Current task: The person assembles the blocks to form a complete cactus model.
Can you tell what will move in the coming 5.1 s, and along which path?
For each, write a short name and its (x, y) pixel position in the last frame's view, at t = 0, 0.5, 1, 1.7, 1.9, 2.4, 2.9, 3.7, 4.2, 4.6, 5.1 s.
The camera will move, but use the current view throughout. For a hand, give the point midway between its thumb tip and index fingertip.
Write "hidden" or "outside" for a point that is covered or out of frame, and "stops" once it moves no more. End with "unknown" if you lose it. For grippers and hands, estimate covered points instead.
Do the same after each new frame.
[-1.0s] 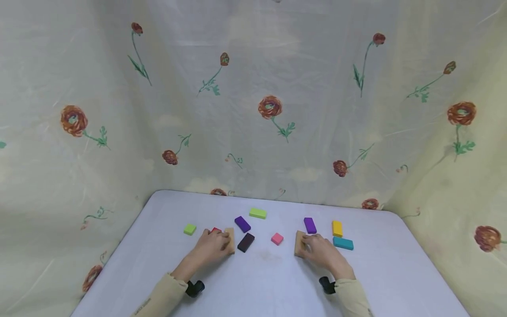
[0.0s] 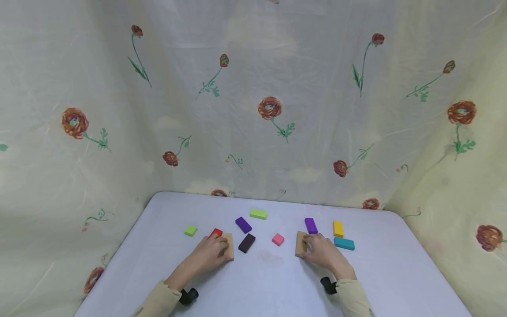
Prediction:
long wooden block: (229, 247) (233, 261) (251, 278) (268, 283) stops
long wooden block: (301, 244) (301, 244) (301, 244) (301, 244) (300, 244) (300, 244) (301, 244) (301, 244) (301, 243) (296, 239) (279, 237)
left hand: (236, 246) (239, 262) (257, 280) (273, 284) (274, 286) stops
right hand: (304, 242) (304, 242) (305, 242) (304, 242) (304, 242) (304, 242) (304, 240) (303, 237) (302, 238) (297, 233) (283, 232)

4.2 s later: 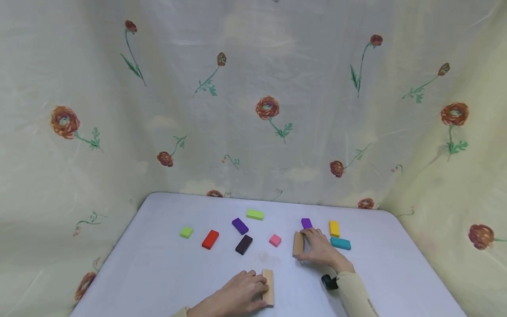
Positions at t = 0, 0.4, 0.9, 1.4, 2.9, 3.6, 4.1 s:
long wooden block: (299, 244) (293, 240) (277, 238) (265, 244) (265, 246) (266, 253) (267, 254)
right hand: (299, 238) (294, 234) (280, 232) (268, 238) (269, 236) (270, 242) (270, 245)

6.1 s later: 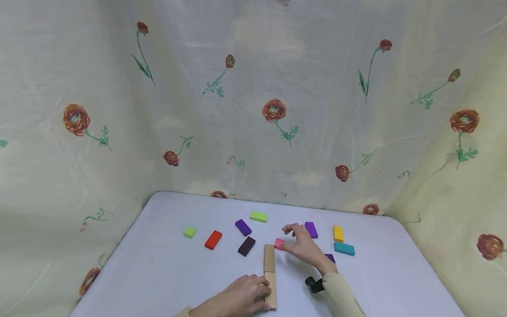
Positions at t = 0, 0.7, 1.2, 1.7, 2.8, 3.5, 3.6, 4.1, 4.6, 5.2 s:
small pink block: (280, 244) (280, 243) (278, 239) (272, 238) stops
right hand: (285, 233) (285, 238) (283, 233) (278, 232) (275, 234) (277, 232) (279, 231) (309, 230) (340, 233) (348, 243)

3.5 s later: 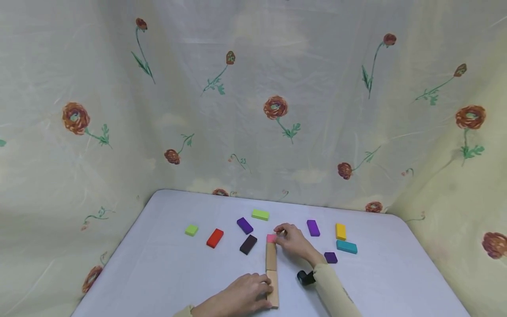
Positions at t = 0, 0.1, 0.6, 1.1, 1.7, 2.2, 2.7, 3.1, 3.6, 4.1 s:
teal block: (346, 247) (346, 247) (346, 247) (346, 247) (347, 246) (340, 246) (321, 245) (306, 245) (292, 249) (286, 250)
right hand: (279, 230) (281, 229) (311, 228) (342, 231) (350, 241) (344, 242) (326, 239) (311, 240) (298, 243) (292, 245)

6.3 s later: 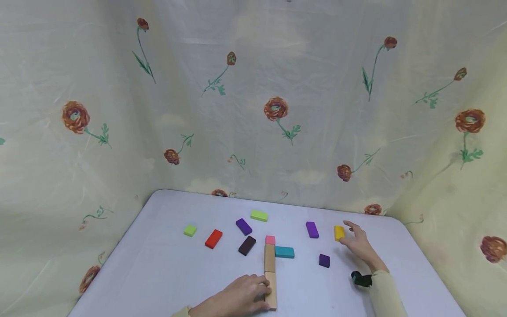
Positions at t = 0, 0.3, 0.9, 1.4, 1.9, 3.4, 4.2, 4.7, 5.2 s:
yellow block: (339, 233) (340, 233) (336, 236) (320, 235) (302, 234) (293, 240) stops
bright purple block: (312, 230) (312, 230) (312, 230) (310, 228) (293, 227) (283, 226) stops
right hand: (341, 226) (341, 227) (337, 231) (321, 232) (304, 230) (296, 235) (298, 226) (293, 218) (285, 221)

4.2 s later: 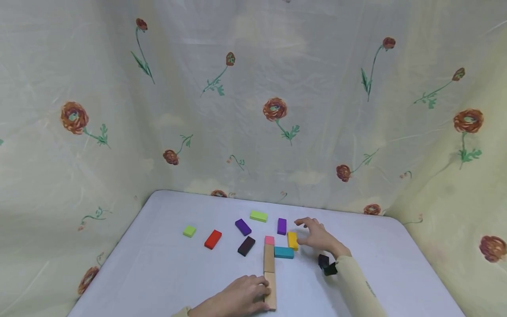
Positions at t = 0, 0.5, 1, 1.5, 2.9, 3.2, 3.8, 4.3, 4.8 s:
right hand: (298, 227) (292, 218) (284, 221) (285, 218) (295, 219) (295, 221) (296, 217) stops

